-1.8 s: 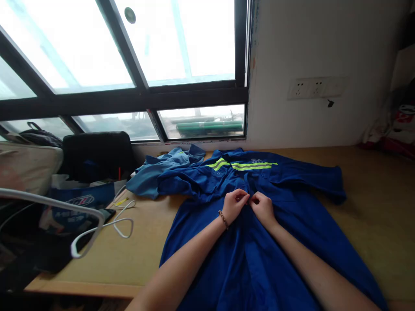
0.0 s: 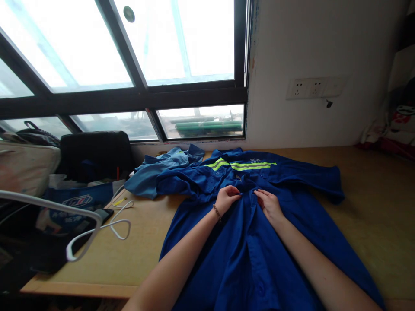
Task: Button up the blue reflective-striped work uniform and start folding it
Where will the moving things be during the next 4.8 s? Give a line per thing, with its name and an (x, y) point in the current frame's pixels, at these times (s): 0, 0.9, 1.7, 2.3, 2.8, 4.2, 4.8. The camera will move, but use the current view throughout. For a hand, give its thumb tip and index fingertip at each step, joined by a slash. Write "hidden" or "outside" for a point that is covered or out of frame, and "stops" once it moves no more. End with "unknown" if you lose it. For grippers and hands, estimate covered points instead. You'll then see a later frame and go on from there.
left hand: (242, 196)/(240, 194) (253, 213)/(247, 214) (237, 195)/(235, 198) (238, 195)/(235, 200) (235, 200)/(240, 198) (225, 193)/(224, 189) (238, 207)/(233, 207)
right hand: (254, 192)/(256, 190) (266, 185)/(269, 182) (241, 201)/(235, 200) (241, 202)/(240, 207) (243, 201)/(239, 197) (252, 190)/(253, 190) (245, 201)/(239, 196)

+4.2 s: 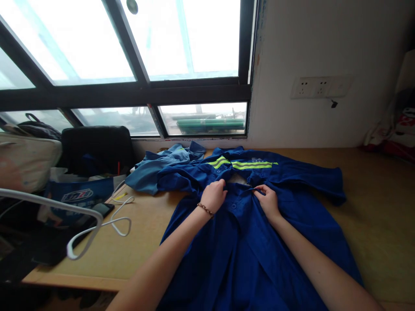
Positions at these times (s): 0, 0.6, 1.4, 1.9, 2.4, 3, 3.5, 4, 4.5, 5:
blue reflective-striped work uniform: (250, 220) (247, 220) (247, 226) (246, 228) (246, 226) (246, 224) (245, 224) (245, 223) (246, 223) (247, 220)
left hand: (226, 192)/(225, 187) (239, 206)/(234, 206) (232, 203)/(228, 204) (231, 202)/(227, 203) (235, 201)/(228, 204) (236, 209)/(234, 205) (233, 207)/(237, 202) (237, 204)/(234, 210) (243, 220)/(241, 206) (228, 212)/(217, 181)
right hand: (254, 189)/(254, 189) (246, 200)/(240, 195) (237, 210)/(232, 207) (236, 212)/(236, 217) (235, 208)/(236, 211) (240, 207)/(239, 194) (241, 205)/(236, 203) (242, 204)/(238, 203) (245, 202)/(240, 200) (252, 195)/(257, 178)

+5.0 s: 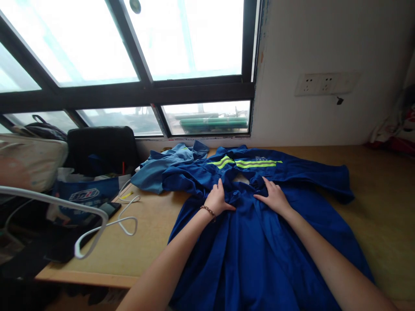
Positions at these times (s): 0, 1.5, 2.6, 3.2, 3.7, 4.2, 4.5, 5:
blue reflective-striped work uniform: (253, 218) (243, 187) (167, 178) stops
left hand: (234, 210)/(222, 179) (205, 141)/(205, 133) (216, 199)/(220, 183) (255, 207)/(253, 188) (259, 206)/(262, 203) stops
right hand: (257, 193)/(263, 176) (267, 194)/(266, 164) (266, 205)/(263, 205) (250, 211)/(241, 193) (243, 212)/(237, 200) stops

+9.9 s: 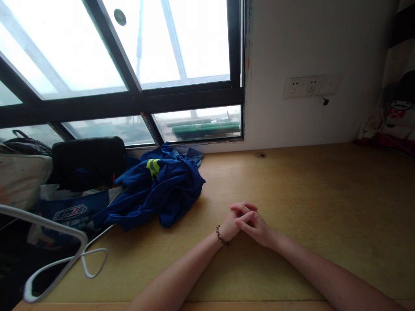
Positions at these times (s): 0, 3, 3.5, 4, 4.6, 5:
blue reflective-striped work uniform: (159, 189) (275, 261) (302, 259) (288, 265) (282, 252) (288, 245)
right hand: (238, 223)/(231, 209) (323, 248)/(315, 223) (376, 195)/(371, 189) (292, 248)/(282, 225) (270, 204)/(273, 201) (297, 173)/(305, 175)

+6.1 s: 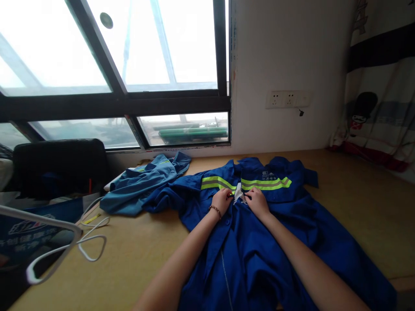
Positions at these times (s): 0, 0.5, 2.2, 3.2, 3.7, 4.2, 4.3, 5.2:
left hand: (232, 198)/(232, 196) (238, 190)/(236, 192) (235, 192)/(237, 191) (236, 195)/(230, 192) (239, 200)/(234, 193) (236, 195)/(236, 187) (235, 194)/(236, 186) (232, 207)/(232, 202)

